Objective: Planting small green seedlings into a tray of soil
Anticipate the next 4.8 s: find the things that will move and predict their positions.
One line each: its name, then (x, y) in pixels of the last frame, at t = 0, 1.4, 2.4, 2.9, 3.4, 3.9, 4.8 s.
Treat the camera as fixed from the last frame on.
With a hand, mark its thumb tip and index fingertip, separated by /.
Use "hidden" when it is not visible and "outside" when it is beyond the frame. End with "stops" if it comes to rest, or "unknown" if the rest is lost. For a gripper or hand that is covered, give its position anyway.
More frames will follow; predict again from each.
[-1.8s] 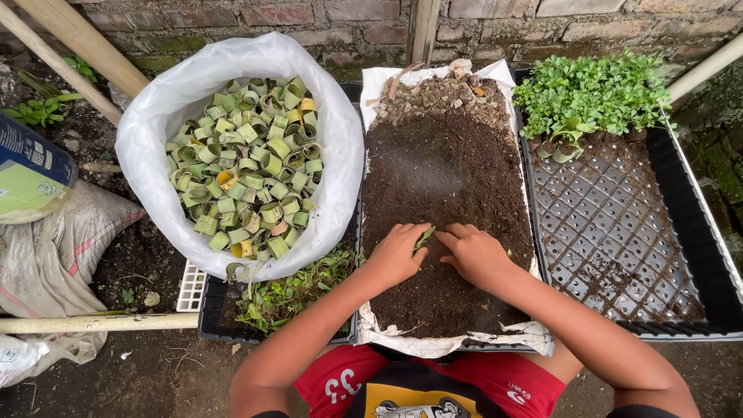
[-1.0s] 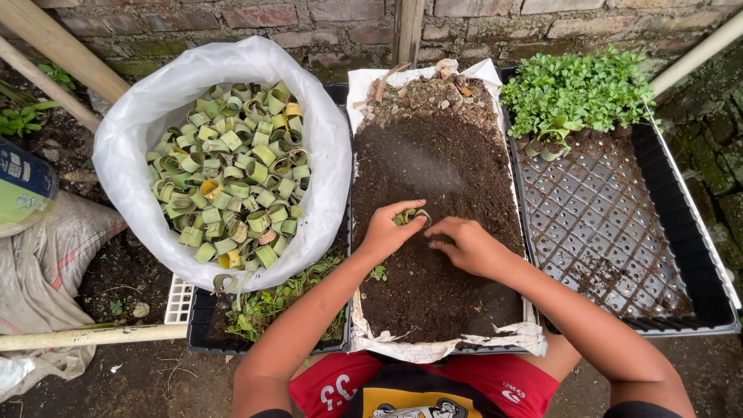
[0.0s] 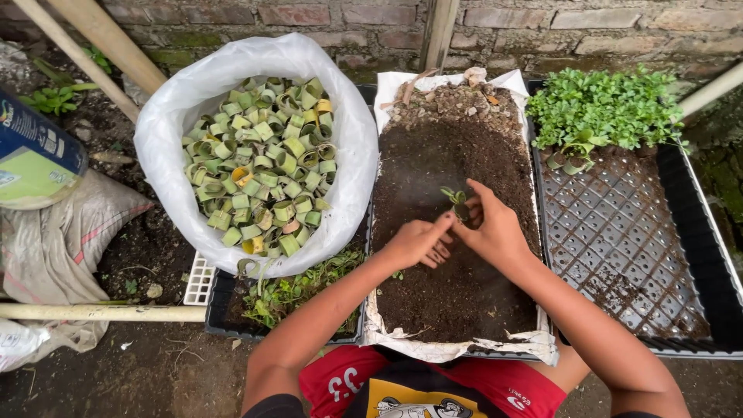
seedling in a rolled leaf pot: (459, 207) (420, 265) (445, 283) (440, 282) (443, 284) (442, 279) (433, 287)
left hand: (452, 215)/(451, 243) (422, 265)/(430, 259) (442, 283)/(436, 256) (436, 280)/(433, 258) (437, 281)/(439, 267) (437, 276)/(440, 260) (427, 281)/(434, 266)
right hand: (454, 219)/(472, 182) (452, 275)/(429, 249) (468, 262)/(445, 251) (467, 263)/(442, 249) (468, 277)/(455, 268) (467, 259)/(449, 235) (538, 186)/(520, 160)

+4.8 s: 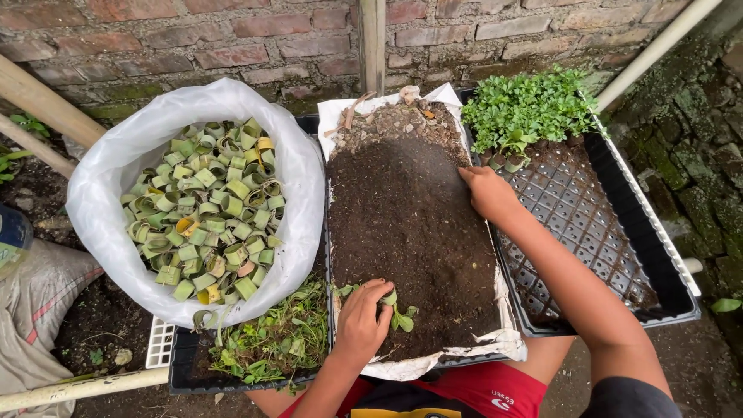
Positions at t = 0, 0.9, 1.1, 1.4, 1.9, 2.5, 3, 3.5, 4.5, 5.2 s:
seedling in a rolled leaf pot: (392, 307) (392, 309) (393, 307) (393, 309) (391, 304) (388, 308) (392, 311) (383, 305) (360, 277) (381, 287)
left hand: (387, 301)/(390, 286) (386, 303)/(381, 282) (388, 303)/(380, 279) (391, 306)/(378, 279) (384, 301)/(385, 283) (381, 302)/(372, 287) (386, 303)/(383, 291) (379, 298)/(357, 280) (357, 283)/(359, 268) (383, 297)/(388, 286)
right hand: (481, 190)/(461, 168) (398, 294)/(384, 293) (392, 294)/(382, 283) (404, 283)/(387, 289) (431, 242)/(414, 233) (396, 288)/(373, 277) (395, 292)/(375, 267) (395, 283)/(383, 247) (389, 322)/(384, 321) (391, 296)/(381, 270)

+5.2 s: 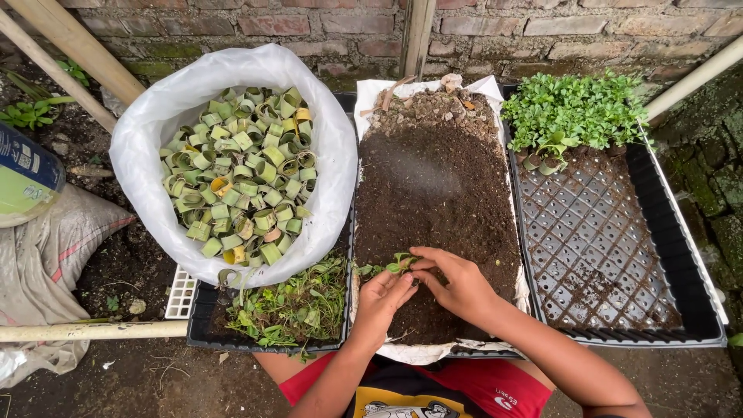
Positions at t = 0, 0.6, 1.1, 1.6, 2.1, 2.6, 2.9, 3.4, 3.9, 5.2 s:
seedling in a rolled leaf pot: (406, 268) (413, 278) (441, 303) (604, 171) (592, 158) (586, 157) (589, 153) (588, 153) (577, 158) (581, 165)
left hand: (409, 278)/(414, 268) (422, 288)/(420, 268) (455, 308)/(445, 282) (465, 309)/(448, 270) (442, 297)/(427, 267) (441, 298)/(427, 268) (442, 299)/(427, 269) (441, 299)/(428, 269) (440, 298)/(426, 269) (446, 298)/(432, 269)
right hand: (417, 278)/(412, 251) (428, 300)/(429, 262) (451, 316)/(458, 284) (581, 178)/(620, 147) (580, 161)/(628, 122) (568, 162)/(625, 119) (574, 154)/(630, 117) (575, 161)/(615, 113) (586, 159)/(616, 121) (564, 169)/(574, 162)

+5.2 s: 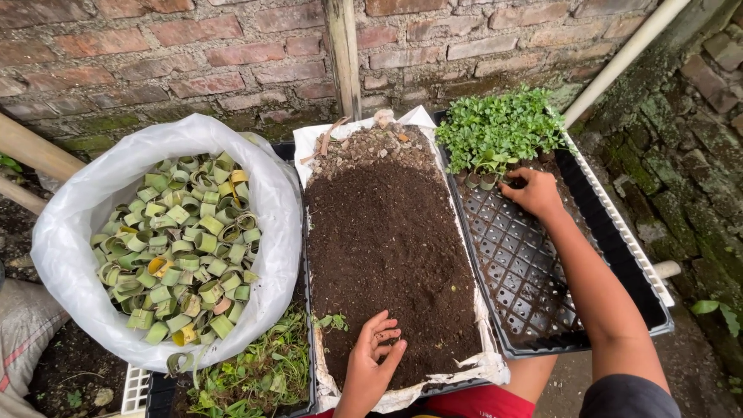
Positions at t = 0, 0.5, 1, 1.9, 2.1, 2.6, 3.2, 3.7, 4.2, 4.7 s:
seedling in a rolled leaf pot: (513, 180) (432, 274) (373, 321) (371, 314) (371, 315) (366, 319) (382, 321) (376, 320) (386, 319) (388, 318)
left hand: (402, 340)/(387, 311) (412, 324)/(405, 296) (384, 324)/(383, 306) (385, 322)/(374, 299) (386, 321)/(378, 301) (381, 324)/(375, 307) (378, 321)/(389, 307) (392, 327)/(382, 302) (400, 329)/(389, 298) (388, 327)/(381, 300)
right hand: (499, 186)/(508, 177) (440, 287)/(435, 268) (428, 279)/(419, 265) (388, 318)/(378, 303) (390, 318)/(381, 302) (421, 331)/(407, 312) (408, 317)/(382, 308) (413, 323)/(385, 300) (389, 343)/(386, 318) (393, 345)/(392, 316)

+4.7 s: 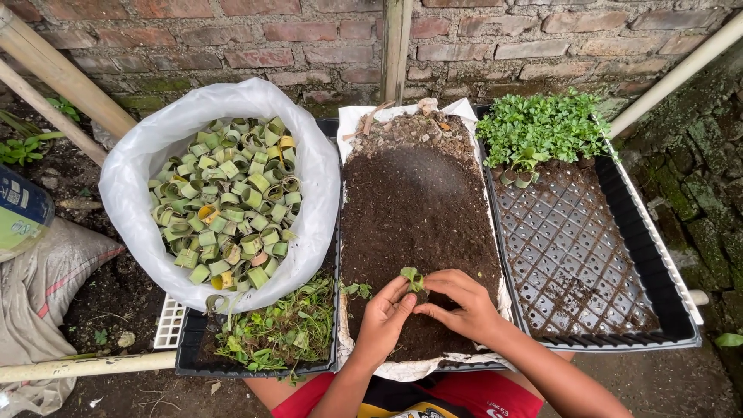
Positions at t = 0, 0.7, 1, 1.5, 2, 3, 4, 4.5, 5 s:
seedling in a rolled leaf pot: (416, 288) (421, 296) (425, 303) (564, 173) (551, 168) (545, 172) (532, 177) stops
left hand: (413, 298)/(407, 275) (425, 305)/(427, 288) (429, 305)/(428, 280) (399, 319)/(379, 285) (393, 316)/(376, 285) (397, 320)/(389, 293) (260, 250)/(254, 217) (266, 265)/(250, 233) (261, 266)/(233, 228)
right hand: (418, 313)/(421, 285) (419, 319)/(430, 297) (427, 333)/(428, 297) (558, 177)/(587, 152) (547, 173)/(573, 138) (541, 179)/(578, 154) (451, 319)/(453, 266) (410, 301)/(394, 284) (413, 310)/(389, 295)

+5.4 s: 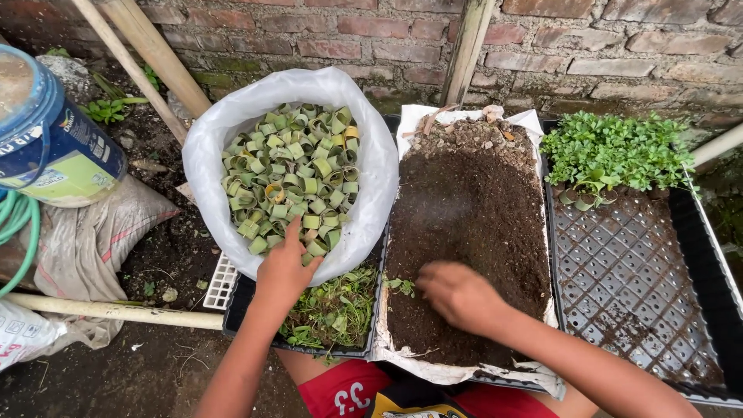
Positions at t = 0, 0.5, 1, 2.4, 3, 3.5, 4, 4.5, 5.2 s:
small green seedling: (402, 287) (448, 299) (477, 271) (462, 286) (447, 283) (425, 276) (413, 261) (416, 272) (426, 280)
rolled leaf ring: hidden (310, 237) (352, 264) (431, 286) (432, 288) (419, 284) (414, 276) (421, 287) (424, 292)
left hand: (318, 260)/(296, 222) (319, 265)/(306, 225) (362, 268)/(360, 243) (451, 286)/(444, 252) (432, 283)/(428, 250) (418, 283)/(418, 259) (412, 276)/(406, 264) (426, 289)/(420, 284) (431, 288)/(409, 271)
right hand: (429, 297)/(420, 289) (453, 322)/(466, 315) (494, 216)/(485, 233) (467, 277)/(457, 292) (460, 263)/(452, 296) (429, 294)/(435, 288) (425, 293)/(424, 282) (426, 298)/(430, 286) (437, 302)/(435, 285)

